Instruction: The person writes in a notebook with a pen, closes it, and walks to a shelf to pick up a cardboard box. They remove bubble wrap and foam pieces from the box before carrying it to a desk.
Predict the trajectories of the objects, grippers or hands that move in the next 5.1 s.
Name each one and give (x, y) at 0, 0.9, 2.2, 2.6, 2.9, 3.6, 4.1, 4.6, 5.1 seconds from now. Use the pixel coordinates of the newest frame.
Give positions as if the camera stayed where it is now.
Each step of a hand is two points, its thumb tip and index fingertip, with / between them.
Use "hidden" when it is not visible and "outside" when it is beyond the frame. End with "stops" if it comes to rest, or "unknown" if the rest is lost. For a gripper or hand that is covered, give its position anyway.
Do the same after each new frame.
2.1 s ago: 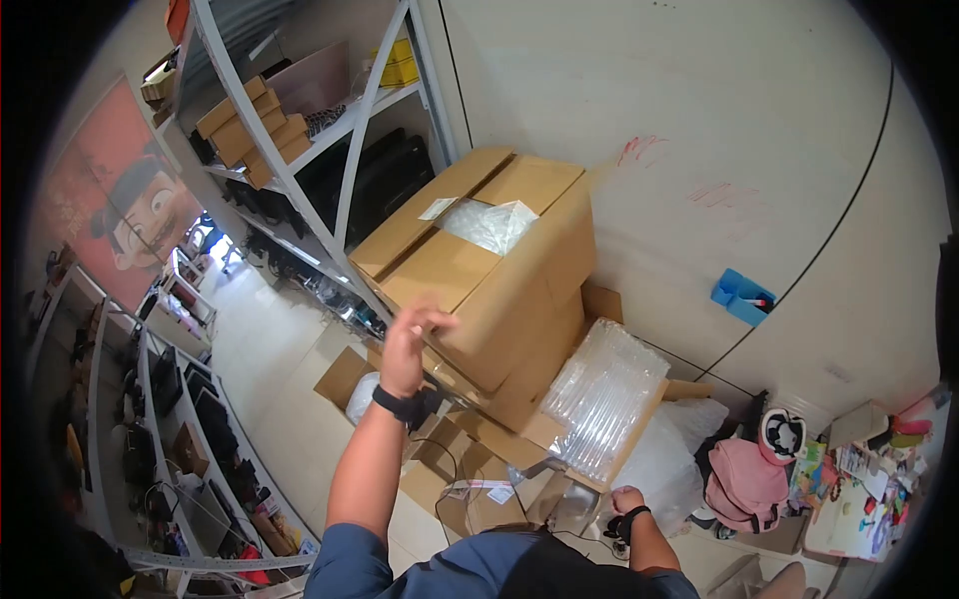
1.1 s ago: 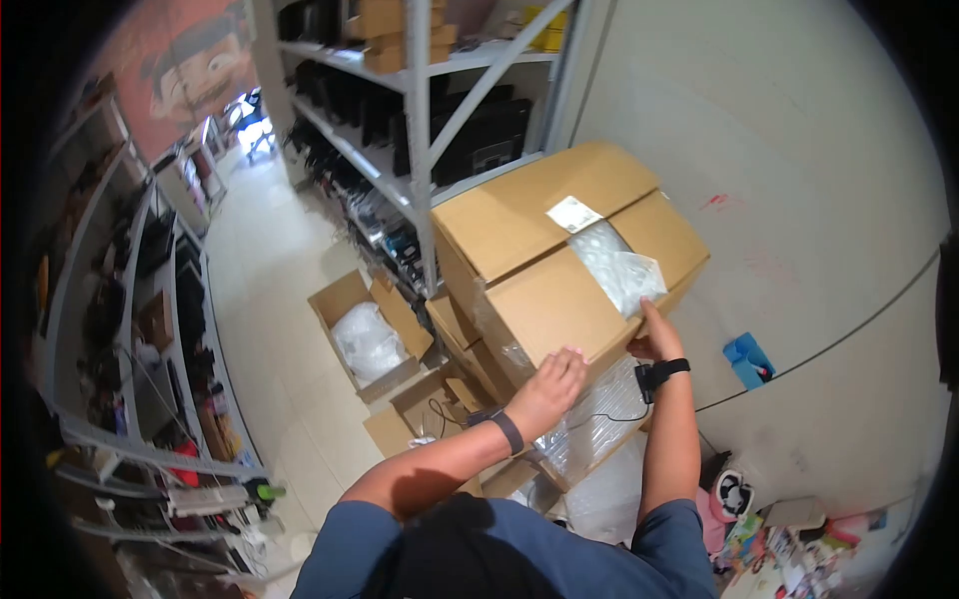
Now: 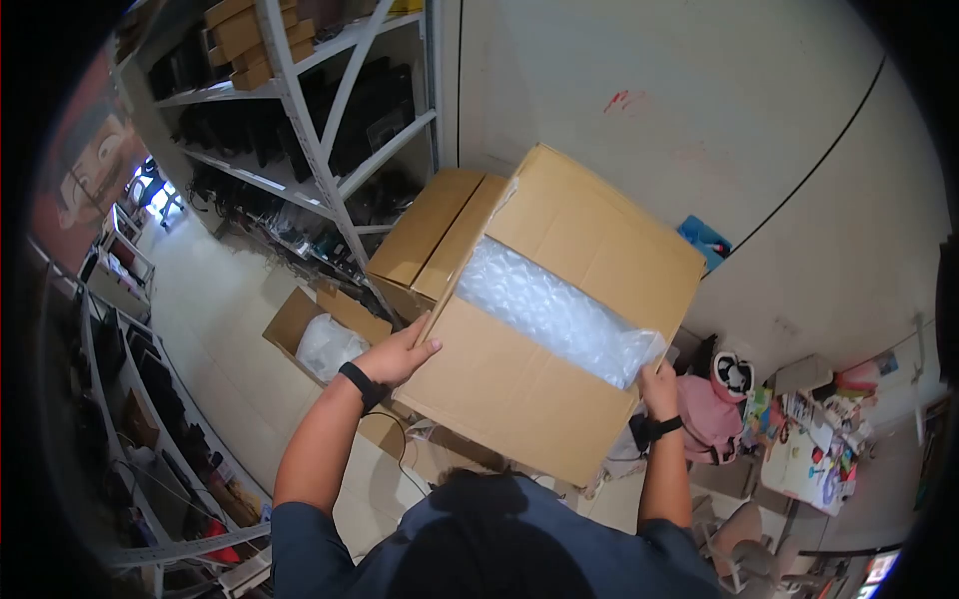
large cardboard box: (547, 317) (449, 280) (354, 324) (355, 393) (365, 418) (356, 423) (346, 438) (380, 420) (410, 432)
folded air-cushion wrap: (554, 311) (455, 267) (362, 347) (376, 404) (392, 414) (407, 441) (446, 344) (587, 276) (604, 300)
crumpled bubble wrap sheet: hidden hidden (274, 359) (292, 422) (301, 447) (296, 432) (311, 430) (313, 429) (350, 443)
white foam block: hidden hidden hidden hidden hidden hidden hidden (378, 375) (421, 376)
left hand: (439, 342)/(432, 317) (511, 371)/(495, 339) (372, 504)/(363, 486) (374, 532)/(362, 520) (370, 553)/(360, 543) (344, 554)/(329, 536) (321, 548)/(321, 543) (354, 550)/(349, 542) (428, 564)/(407, 552)
right hand: (644, 366)/(640, 355) (543, 325)/(549, 315) (492, 357)/(472, 344) (435, 417)/(433, 415) (461, 364)/(467, 346) (405, 436)/(421, 406) (481, 349)/(476, 342) (593, 277)/(613, 274) (403, 472)/(364, 430)

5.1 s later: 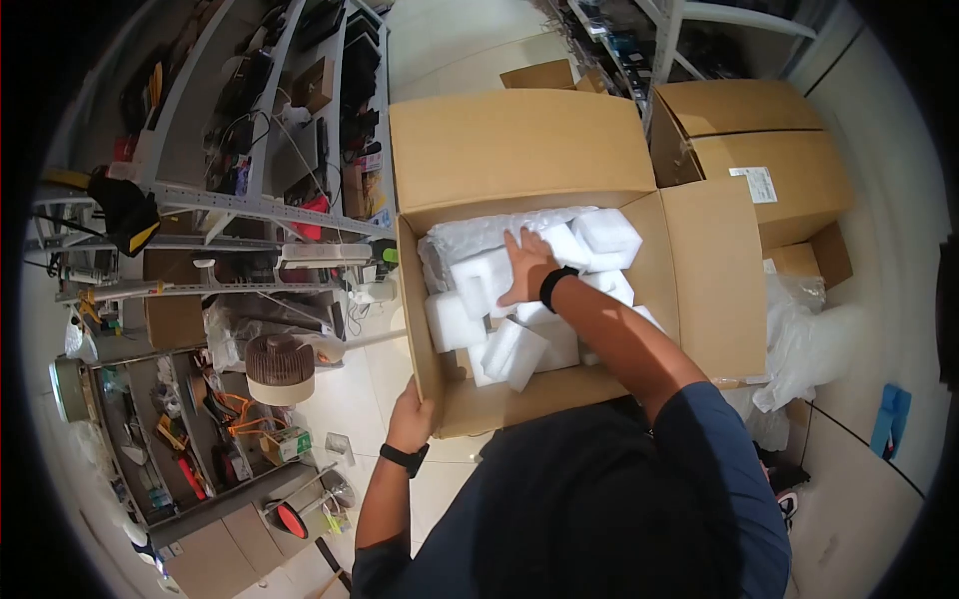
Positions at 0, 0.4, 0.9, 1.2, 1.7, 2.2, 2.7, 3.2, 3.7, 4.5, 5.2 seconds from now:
large cardboard box: (539, 285) (535, 300) (507, 294) (469, 294) (468, 321) (499, 322) (523, 351) (491, 371) (528, 372) (511, 378) (517, 373)
crumpled bubble wrap sheet: (479, 235) (481, 266) (465, 245) (426, 262) (421, 293) (448, 291) (474, 315) (436, 350) (480, 329) (462, 348) (476, 349)
white foam block: hidden hidden hidden (531, 322) (510, 320) (687, 288) (804, 276) (804, 276) (804, 276) hidden hidden
white foam block: hidden hidden hidden hidden hidden (560, 369) (589, 381) (650, 350) (832, 339) stops
white foam block: (607, 240) (591, 266) (574, 267) (531, 276) (510, 295) (554, 310) (595, 332) (516, 337) (584, 324) (794, 309) (794, 309)
white foam block: hidden hidden hidden hidden hidden hidden hidden (519, 394) (528, 388) (540, 363) (669, 371)
white foam block: hidden hidden hidden hidden hidden (449, 339) (479, 370) (462, 386) (475, 378) (468, 388) (535, 371)
left hand: (428, 399)/(427, 371) (410, 405)/(418, 386) (382, 383)/(389, 366) (363, 400)/(369, 383) (372, 406)/(378, 396) (394, 400)/(399, 390) (423, 469)/(423, 449) (423, 484)/(421, 464) (425, 473)/(423, 450) (430, 483)/(424, 462) (433, 471)/(434, 455)
right hand: (502, 303)/(506, 234) (520, 299)/(535, 271) (536, 336)/(570, 287) (523, 345)/(543, 310) (515, 360)/(521, 336) (721, 356)/(739, 342) (605, 349)/(599, 313) (674, 359)/(688, 330) (620, 351)/(627, 321) (533, 384)/(530, 367) (689, 357)/(707, 332)

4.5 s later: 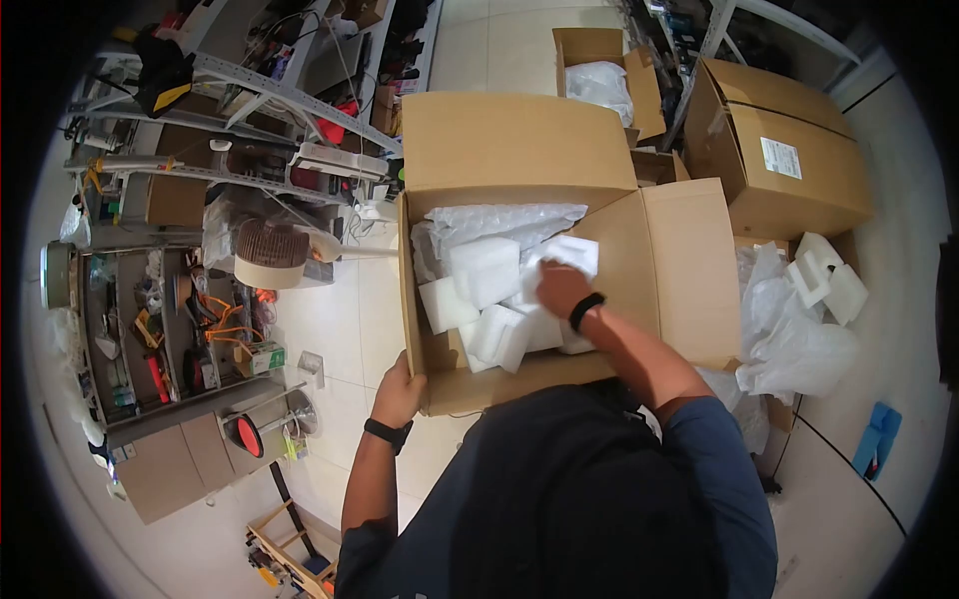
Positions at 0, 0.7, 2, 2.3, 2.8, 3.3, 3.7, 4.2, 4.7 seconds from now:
large cardboard box: (532, 270) (534, 275) (553, 268) (555, 268) (572, 259) (559, 263) (560, 261) (539, 261) (551, 254)
crumpled bubble wrap sheet: (487, 228) (497, 241) (506, 235) (506, 232) (523, 222) (508, 233) (519, 221) (493, 239) (516, 222)
white foam block: (563, 262) (705, 272) (863, 255) hidden hidden hidden hidden hidden hidden
white foam block: (484, 271) (553, 272) (634, 229) (865, 210) (868, 331) stops
white foam block: hidden hidden (554, 282) (558, 277) (559, 282) (837, 215) (859, 242) stops
white foam block: hidden hidden (603, 258) (601, 255) (616, 252) (601, 251) (596, 249) (603, 242) (884, 199)
left hand: (419, 374)/(417, 351) (423, 366)/(426, 351) (425, 369)/(431, 346) (427, 361)/(430, 341) (437, 380)/(433, 349) (437, 359)/(438, 339) (432, 364)/(431, 337) (425, 380)/(424, 353) (429, 368)/(431, 341)
right hand: (547, 293)/(547, 276) (717, 279)/(736, 260) (667, 251)/(678, 233) (826, 262)/(831, 259) (551, 278)/(560, 263) (837, 260)/(830, 245) (602, 264)/(602, 250) (616, 250)/(620, 242) (694, 232)/(701, 213)

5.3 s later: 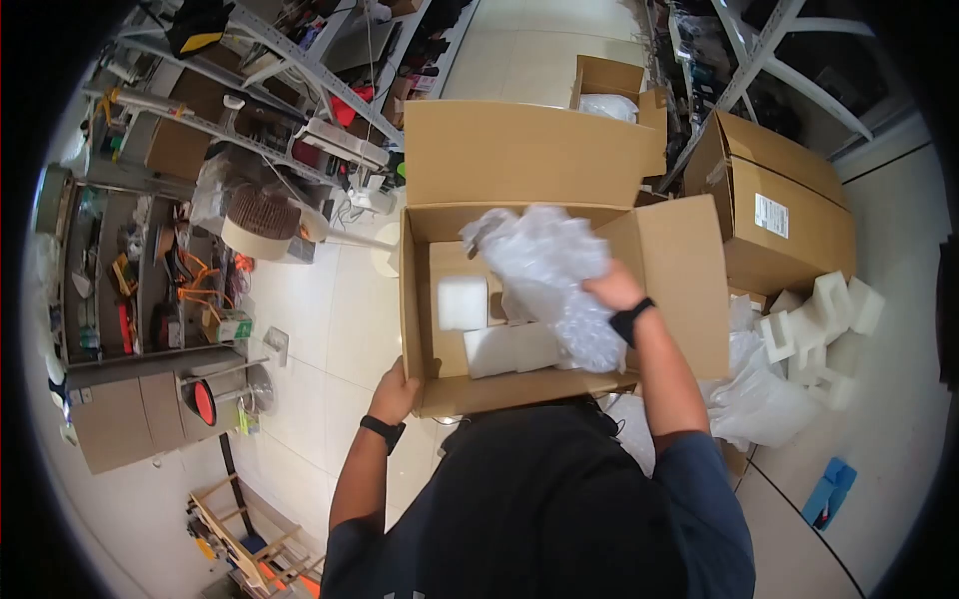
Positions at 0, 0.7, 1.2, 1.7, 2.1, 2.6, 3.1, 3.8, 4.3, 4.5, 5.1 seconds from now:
large cardboard box: (532, 277) (517, 256) (478, 263) (487, 162) (456, 84) (457, 32) outside outside outside outside outside
crumpled bubble wrap sheet: (551, 277) (748, 300) (702, 290) (784, 297) (687, 296) (538, 256) (563, 95) outside outside outside outside
left hand: (413, 377)/(413, 357) (403, 355)/(409, 337) (391, 371)/(398, 361) (363, 271)/(373, 262) (342, 160)/(355, 154) (368, 110)/(383, 108) (434, 8)/(446, 8) outside outside outside outside
right hand: (585, 284)/(580, 272) (773, 329)/(786, 316) (738, 361)/(759, 330) (801, 366)/(804, 348) (700, 328)/(726, 322) (568, 228)/(598, 212) (578, 69)/(593, 67) outside outside outside outside

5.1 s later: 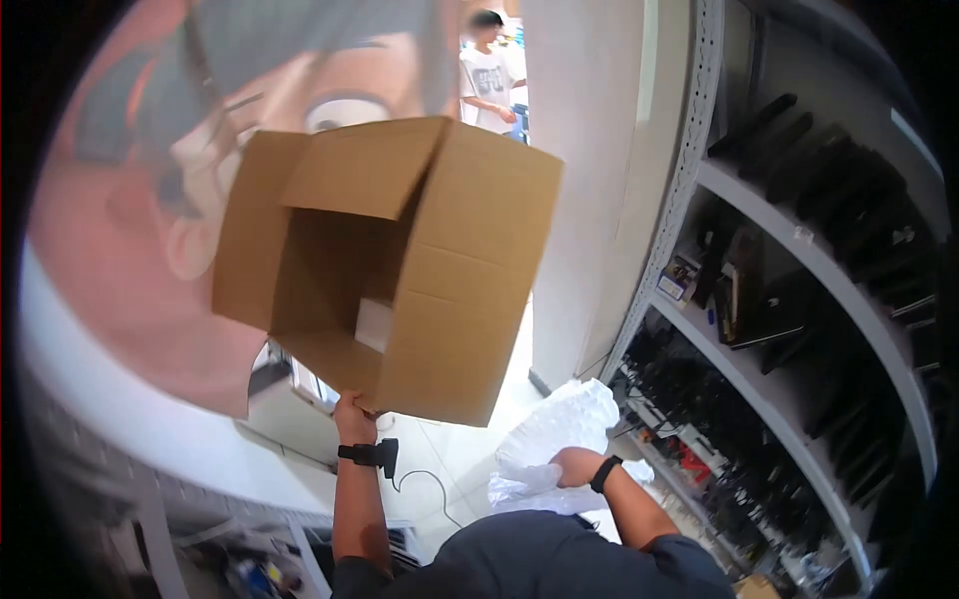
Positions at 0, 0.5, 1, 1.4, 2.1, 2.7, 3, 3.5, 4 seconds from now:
large cardboard box: (390, 270) (289, 184) (296, 160) (312, 144) (333, 123) (338, 170) (332, 184) (340, 179) (336, 175)
crumpled bubble wrap sheet: (554, 449) (448, 306) (426, 233) (423, 199) (439, 152) (437, 138) (424, 132) (410, 140) (402, 150)
left hand: (359, 391)/(365, 382) (295, 267)/(301, 262) (302, 222)/(304, 218) (320, 192)/(316, 192) (357, 157)/(352, 161) (357, 188)/(356, 190) (366, 192)/(363, 196) (388, 174)/(386, 178) (383, 181)/(380, 183)
right hand: (560, 483)/(553, 476) (454, 325)/(447, 325) (433, 241)/(428, 242) (431, 198)/(429, 199) (453, 147)/(452, 148) (448, 130)/(447, 130) (438, 120)/(435, 117) (426, 129)/(422, 127) (407, 139)/(404, 138)

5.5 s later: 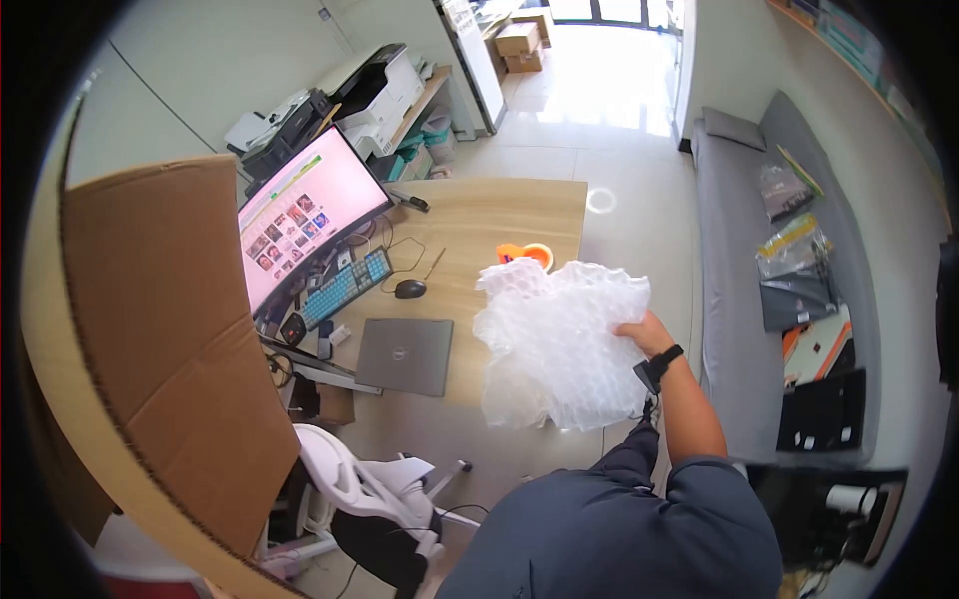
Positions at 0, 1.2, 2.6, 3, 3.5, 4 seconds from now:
large cardboard box: (165, 374) (341, 278) (632, 371) (546, 305) (510, 182) (527, 156)
crumpled bubble wrap sheet: (562, 344) (623, 139) (474, 162) (474, 162) hidden hidden
orange tape dispenser: (526, 256) (526, 256) (508, 242) (475, 192) (478, 96) hidden
left hand: (212, 537)/(219, 529) (438, 397)/(449, 389) (774, 320)/(764, 330) (672, 322)/(660, 330) (587, 288)/(574, 300) (560, 252)/(538, 272)
right hand: (617, 330)/(612, 312) (603, 140)/(604, 141) (537, 240)/(532, 245) (496, 190)/(489, 193) (511, 113)/(500, 118) (520, 69)/(509, 71)

